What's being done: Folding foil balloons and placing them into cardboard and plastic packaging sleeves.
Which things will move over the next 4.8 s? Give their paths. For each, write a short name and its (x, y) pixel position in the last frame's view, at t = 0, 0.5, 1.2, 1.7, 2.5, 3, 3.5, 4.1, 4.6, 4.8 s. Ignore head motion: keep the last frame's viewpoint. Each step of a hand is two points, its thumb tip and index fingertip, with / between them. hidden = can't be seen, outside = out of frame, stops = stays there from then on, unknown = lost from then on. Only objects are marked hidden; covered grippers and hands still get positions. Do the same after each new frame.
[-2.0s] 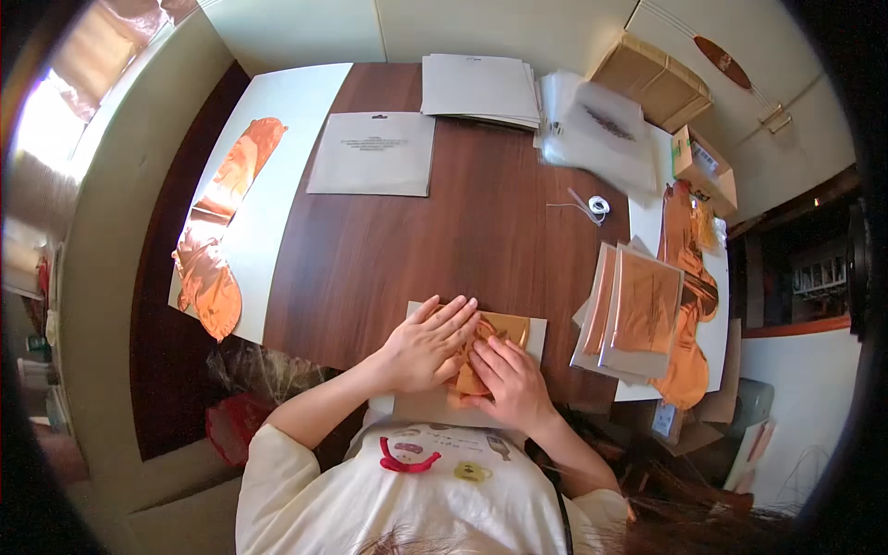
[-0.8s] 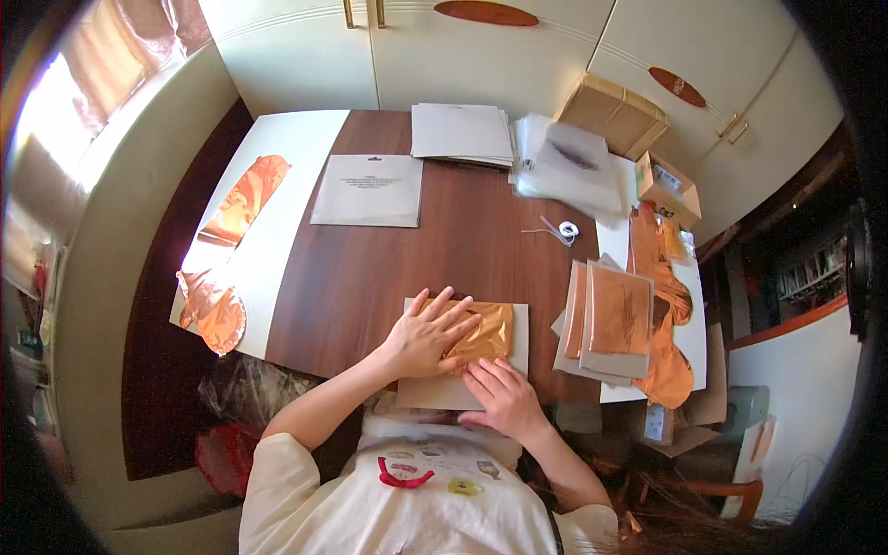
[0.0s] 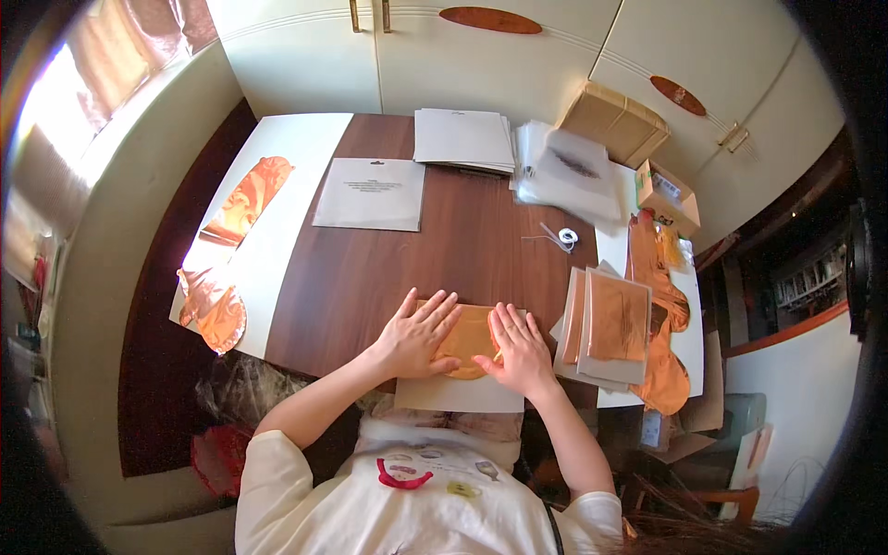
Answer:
folded copper foil balloon: (469, 340) (459, 339) (455, 338) (455, 348) (460, 356) (465, 355) (446, 373) (335, 354) (409, 348) (416, 346)
white cardboard backing card: (461, 362) (461, 362) (451, 372) (329, 317) (344, 289) (344, 289) (344, 289) (367, 296) (427, 334) (429, 336)
left hand: (456, 362)/(455, 304) (443, 392)/(442, 335) (437, 408)/(462, 381) (310, 355)/(319, 333) (482, 375)/(454, 320) (480, 375)/(449, 322) (439, 403)/(452, 372) (317, 366)/(332, 354) (390, 352)/(407, 345) (398, 347)/(415, 342)
right hand: (478, 357)/(494, 310) (476, 358)/(495, 312) (458, 343)/(450, 310) (454, 352)/(449, 314) (464, 356)/(465, 316) (472, 356)/(479, 316) (469, 369)/(470, 333) (423, 339)/(415, 316) (480, 355)/(477, 321) (459, 354)/(447, 303)

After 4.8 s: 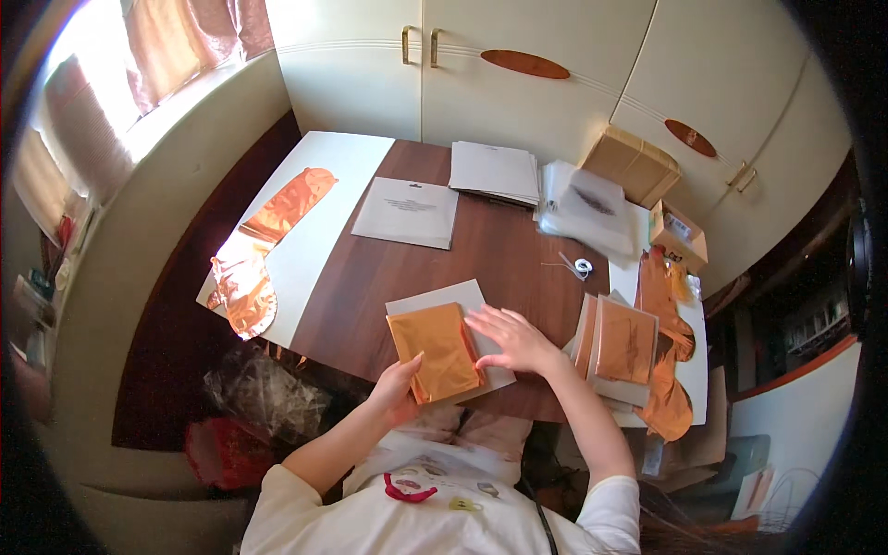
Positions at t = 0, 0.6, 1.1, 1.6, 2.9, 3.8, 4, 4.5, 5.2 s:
folded copper foil balloon: (436, 354) (438, 348) (449, 353) (443, 356) (430, 371) (413, 371) (412, 371) (408, 372) (403, 381)
white cardboard backing card: (451, 341) (451, 344) (452, 347) (449, 351) (439, 363) (423, 361) (422, 362) (419, 362) (411, 370)
left hand: (419, 352)/(435, 350) (398, 355)/(394, 332) (450, 383)/(436, 315) (425, 390)/(408, 331) (419, 398)/(428, 403) (393, 402)/(393, 400) (412, 399)/(417, 400) (409, 399)/(414, 398) (400, 409)/(406, 405)
right hand: (476, 365)/(469, 316) (481, 374)/(453, 303) (489, 382)/(455, 305) (493, 392)/(456, 313) (492, 385)/(428, 322) (477, 383)/(411, 322) (478, 385)/(412, 323) (499, 288)/(497, 245) (567, 230)/(570, 217)

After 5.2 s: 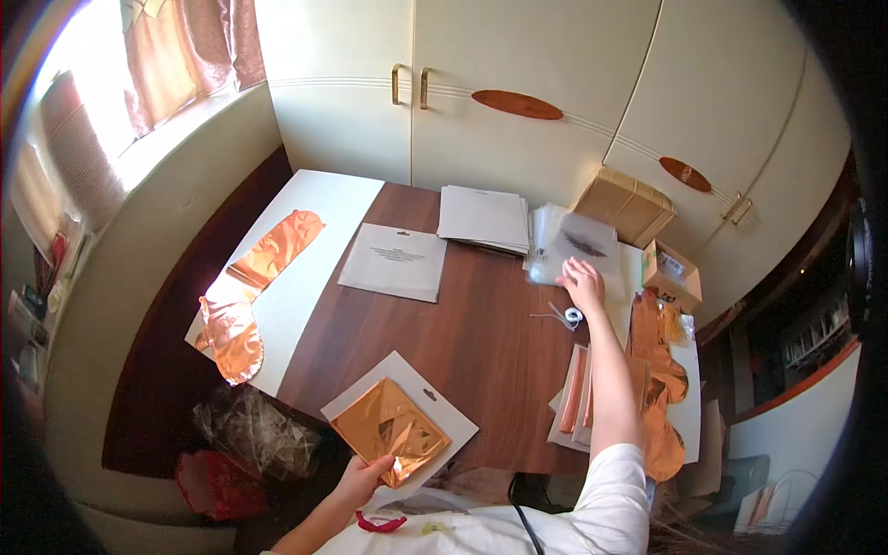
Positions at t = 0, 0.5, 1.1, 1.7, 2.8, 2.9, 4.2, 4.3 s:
folded copper foil balloon: (391, 430) (392, 432) (362, 426) (365, 420) (403, 438) (403, 438) (410, 438) (410, 437)
white cardboard backing card: (400, 420) (402, 423) (371, 417) (374, 409) (408, 426) (408, 426) (421, 425) (421, 426)
clear printed plastic sleeve: (579, 248) (600, 242) (493, 355) (484, 361) (454, 394) (454, 395) (440, 412) (439, 412)
clear printed plastic sleeve: hidden (597, 245) (487, 365) (481, 363) (458, 371) stops
left hand: (388, 458)/(395, 453) (389, 457)/(396, 452) (363, 451)/(369, 443) (370, 449)/(374, 442) (414, 465)/(423, 462) (416, 465)/(424, 463) (400, 463)/(404, 466) (401, 463)/(405, 467)
right hand: (560, 276)/(564, 263) (630, 261)/(621, 253) (496, 403)/(498, 394) (470, 386)/(469, 368) (436, 413)/(438, 413) (435, 415)/(438, 414) (428, 441)/(430, 438) (428, 442)/(430, 440)

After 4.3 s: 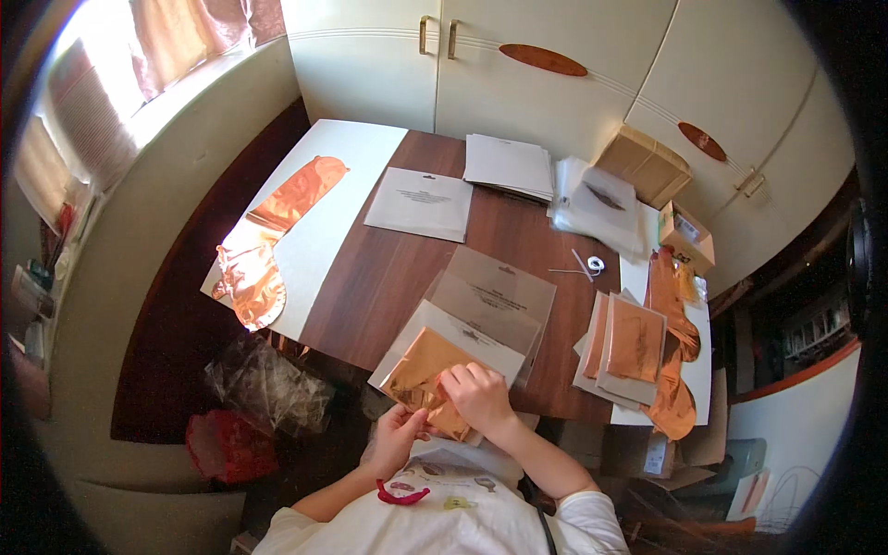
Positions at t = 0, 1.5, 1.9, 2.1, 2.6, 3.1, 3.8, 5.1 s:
folded copper foil balloon: (433, 380) (448, 370) (451, 363) (455, 358) (457, 356) (458, 358) (455, 384) (451, 386)
white cardboard backing card: (444, 368) (454, 359) (456, 356) (458, 351) (460, 347) (463, 350) (467, 379) (463, 380)
clear printed plastic sleeve: (469, 347) (463, 347) (463, 345) (462, 345) (461, 345) (463, 350) (462, 379) (460, 380)
left hand: (423, 409)/(426, 413) (425, 401)/(431, 403) (416, 398)/(432, 400) (420, 400)/(434, 400) (437, 407)/(439, 396) (431, 405)/(433, 397) (417, 401)/(415, 394) (412, 401)/(407, 398)
right hand: (451, 385)/(453, 382) (447, 395)/(452, 393) (443, 407)/(445, 392) (448, 403)/(449, 389) (454, 402)/(456, 389) (453, 407)/(459, 385) (518, 356)/(510, 352) (511, 378)/(510, 374)

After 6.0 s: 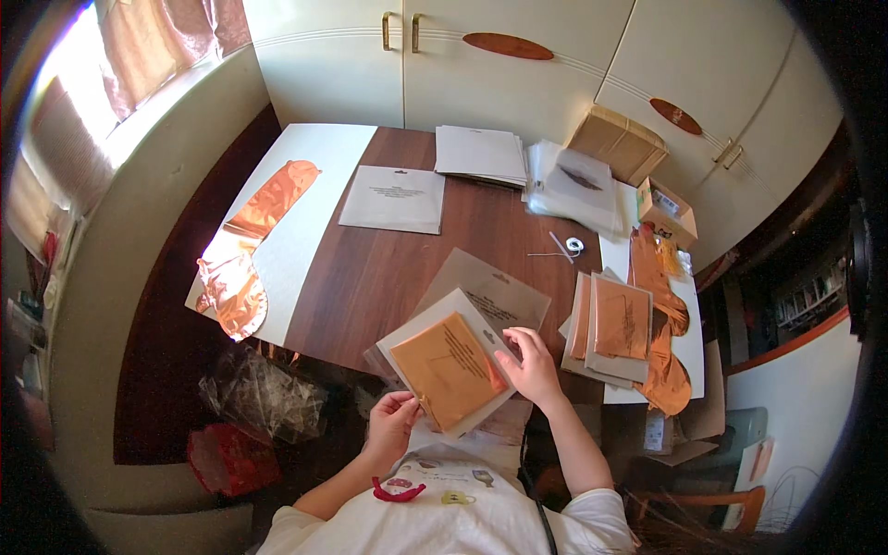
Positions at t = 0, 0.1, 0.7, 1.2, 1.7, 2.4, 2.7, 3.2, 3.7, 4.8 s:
folded copper foil balloon: (448, 372) (451, 372) (453, 352) (466, 345) (480, 324) (482, 315) (479, 309) (482, 312) (478, 319) (476, 326)
white cardboard backing card: (452, 364) (455, 366) (463, 342) (465, 337) (477, 318) (479, 312) (476, 308) (478, 315) (475, 322) (472, 327)
clear printed plastic sleeve: (448, 365) (451, 367) (461, 346) (464, 341) (477, 327) (479, 321) (477, 318) (478, 322) (475, 326) (472, 332)
white ribbon coil with straw: (573, 246) (573, 246) (573, 246) (573, 246) (573, 246) (591, 235) (585, 249) (461, 336) hidden hidden
left hand: (412, 399)/(410, 395) (415, 400)/(413, 395) (431, 397)/(428, 391) (439, 414)/(437, 400) (434, 353)/(448, 334) (437, 327)/(451, 307) (431, 325)/(449, 299) (437, 325)/(455, 305) (441, 346)/(453, 324) (441, 361)/(453, 337)
right hand: (497, 353)/(506, 331) (499, 351)/(507, 331) (459, 394)/(472, 352) (477, 392)/(474, 375) (501, 361)/(496, 344) (595, 231)/(594, 233) (585, 262)/(591, 257) (467, 353)/(468, 334) (467, 372)/(472, 352) (453, 378)/(460, 353)

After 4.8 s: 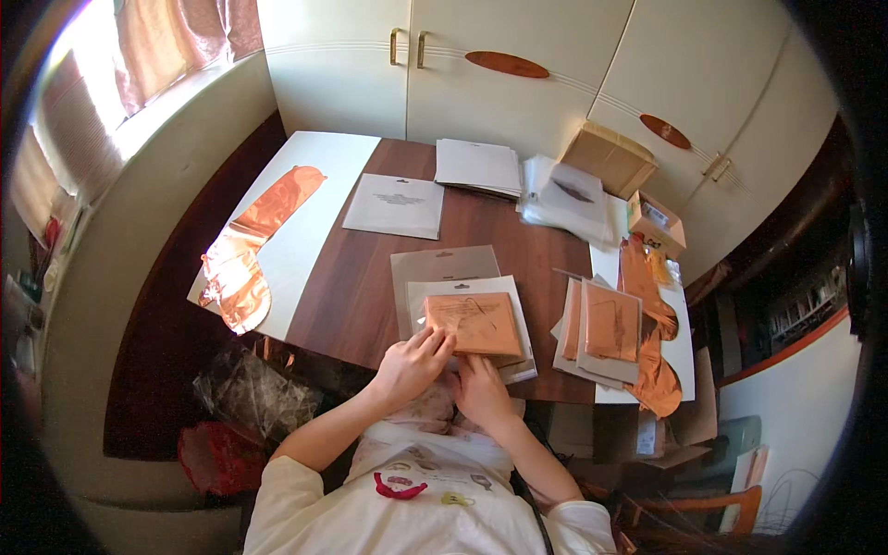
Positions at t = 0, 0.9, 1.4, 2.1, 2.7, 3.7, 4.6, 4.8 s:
folded copper foil balloon: (473, 326) (467, 330) (465, 327) (468, 328) (467, 326) (455, 333) (463, 332) (469, 332)
left hand: (438, 358)/(451, 335) (437, 364)/(436, 348) (415, 318)/(417, 307) (429, 378)/(425, 329) (424, 368)/(425, 329) (414, 336)/(409, 308) (409, 337)/(401, 304) (422, 314)/(422, 282)
right hand: (449, 377)/(456, 353) (498, 381)/(496, 364) (508, 315)/(508, 299) (478, 397)/(475, 377) (442, 387)/(452, 338) (439, 400)/(442, 350) (435, 408)/(446, 349) (439, 402)/(452, 347)

